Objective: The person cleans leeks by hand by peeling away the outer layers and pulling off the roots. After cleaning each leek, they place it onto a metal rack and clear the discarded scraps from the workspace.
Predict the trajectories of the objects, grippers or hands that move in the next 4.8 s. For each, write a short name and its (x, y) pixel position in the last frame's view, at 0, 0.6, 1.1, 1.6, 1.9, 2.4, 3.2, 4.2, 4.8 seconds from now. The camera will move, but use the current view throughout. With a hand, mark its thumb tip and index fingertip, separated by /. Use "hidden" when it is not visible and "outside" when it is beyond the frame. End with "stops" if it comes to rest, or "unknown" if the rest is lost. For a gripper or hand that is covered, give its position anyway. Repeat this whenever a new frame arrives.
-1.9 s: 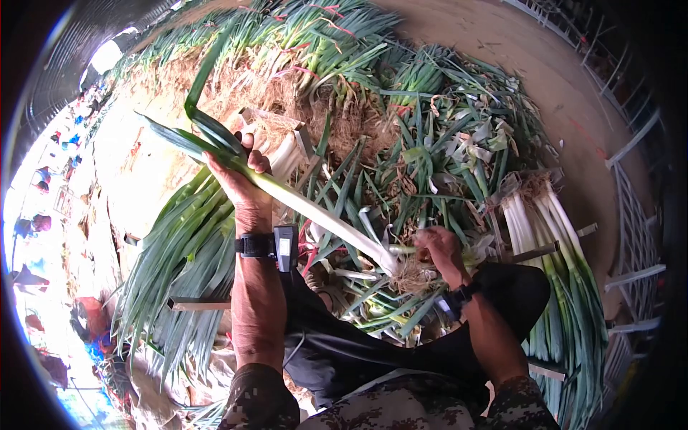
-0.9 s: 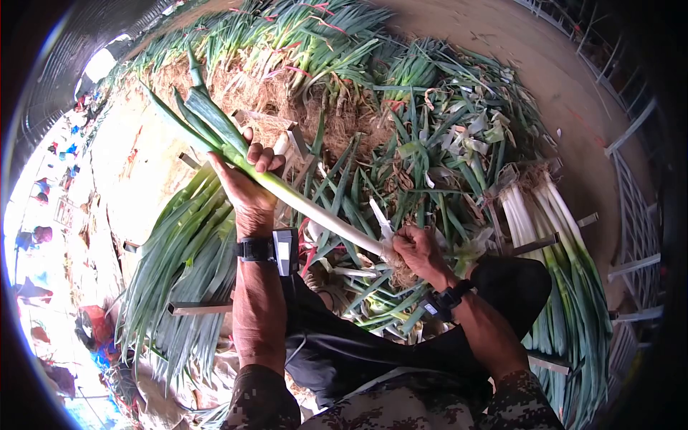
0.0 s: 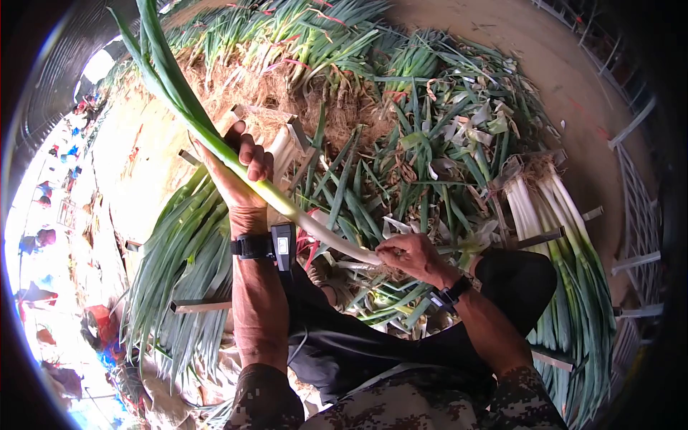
long leek with white stalk: (249, 176) (246, 181) (244, 183) (241, 186) (242, 188) (251, 176) (251, 178) (239, 187) (234, 191)
left hand: (199, 142)/(244, 125) (204, 146)/(231, 139) (207, 146)/(231, 137) (210, 152)/(223, 144) (206, 155)/(217, 147) (198, 149)/(248, 108) (211, 137)/(240, 116) (181, 161)/(214, 120) (175, 167)/(204, 146)
right hand: (384, 256)/(379, 246) (386, 255)/(385, 254) (384, 259)/(382, 253) (407, 235)/(406, 240) (392, 249)/(385, 236) (386, 258)/(384, 255) (395, 253)/(390, 251) (390, 260)/(386, 255) (404, 267)/(405, 263)

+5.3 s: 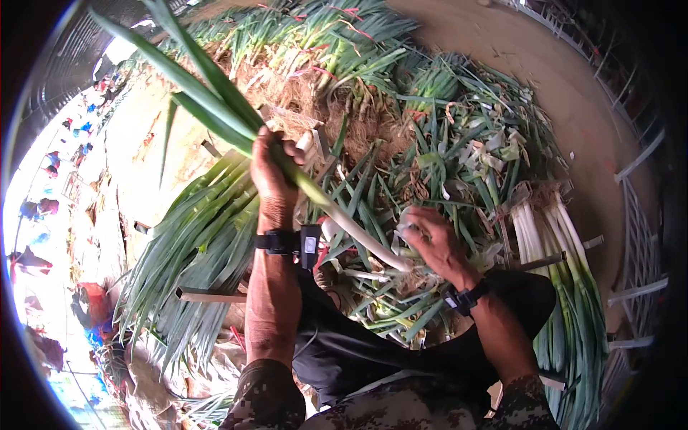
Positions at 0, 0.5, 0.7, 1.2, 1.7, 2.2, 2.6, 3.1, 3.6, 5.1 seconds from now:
long leek with white stalk: (288, 168) (313, 164) (257, 164) (210, 201) (240, 211) stops
bunch of leek leaves and peels: (400, 303) (400, 303) (400, 303) (400, 303) (400, 303) (400, 303) (400, 303) (400, 303) (400, 303) (491, 112)
left hand: (261, 129)/(279, 137) (288, 135)/(304, 149) (220, 142)/(240, 147) (196, 192)/(196, 190) (238, 198)/(252, 202) (241, 209)/(237, 199) (246, 206)/(246, 201) (304, 137)/(318, 134) (343, 227)/(341, 230) (385, 205)/(387, 208)
right hand: (407, 236)/(411, 216) (417, 274)/(420, 263) (435, 274)/(439, 268) (410, 290)/(411, 284) (411, 291)/(409, 286) (409, 296)/(404, 285) (406, 291)/(404, 285) (442, 241)/(440, 231) (438, 272)/(437, 263) (525, 96)/(521, 101)

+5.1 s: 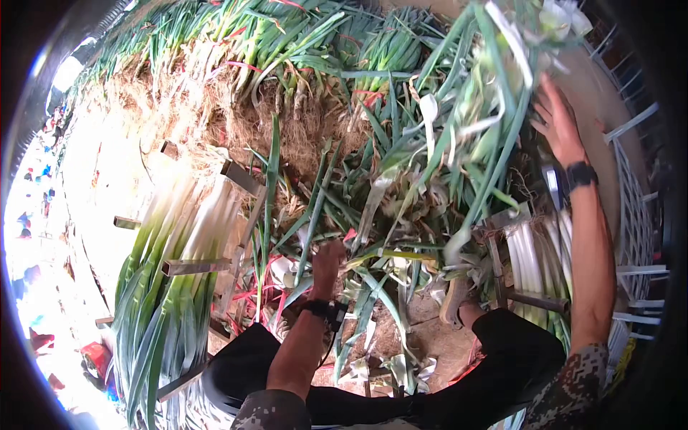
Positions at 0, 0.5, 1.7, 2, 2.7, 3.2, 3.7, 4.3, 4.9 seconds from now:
bunch of leek leaves and peels: (482, 102) (426, 136) (426, 136) (426, 136) (426, 136) (426, 136) (426, 136) hidden hidden
red plastic tie string: (349, 234) (349, 234) (290, 263) (268, 276) (245, 281) (302, 290) stops
handful of leek leaf scraps: (392, 242) (392, 242) (392, 242) (392, 242) (392, 242) (392, 242) (415, 189) (413, 181) (420, 198)
left hand: (338, 249)/(341, 249) (317, 238)/(302, 226) (279, 227)/(277, 227) (248, 264)/(246, 269) (221, 254)/(202, 233) (331, 227)/(319, 223) (425, 235)/(424, 238) (338, 266)/(336, 273) (284, 287)/(278, 285)
right hand: (545, 90)/(531, 90) (451, 301)/(445, 282) (403, 284)/(404, 285) (388, 292)/(390, 291) (383, 305)/(384, 301) (414, 271)/(418, 271) (421, 246)/(421, 242) (426, 205)/(424, 196) (443, 199)/(440, 198)

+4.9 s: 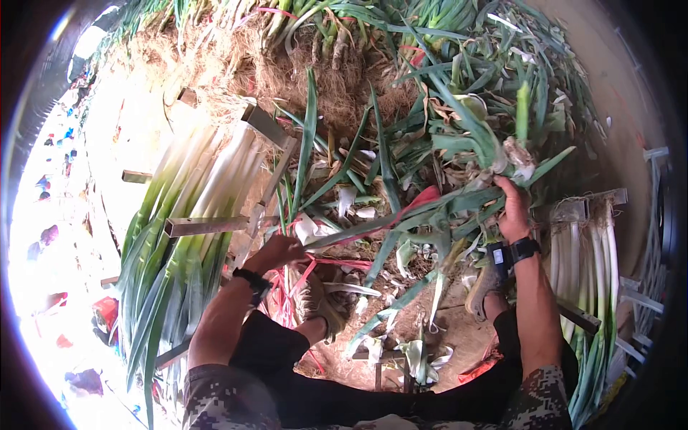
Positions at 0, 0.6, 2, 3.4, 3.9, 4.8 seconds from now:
red plastic tie string: (323, 260) (299, 260) (355, 253) stops
handful of leek leaf scraps: (484, 172) (572, 75) hidden hidden hidden hidden
clump of green leaves and dry skins: (414, 167) (414, 167) (541, 90) (514, 116) stops
leek bundle tied with red string: (432, 21) (432, 21) (432, 21) (436, 20) (430, 51) (426, 169)
left hand: (305, 254)/(299, 250) (273, 283)/(265, 282) (582, 100)/(574, 89) (433, 67)/(425, 56) (441, 119)/(437, 115) (431, 221)/(421, 219)
right hand: (499, 178)/(494, 176) (597, 101)/(591, 101) (563, 176)/(566, 173) (563, 173)/(565, 166) stops

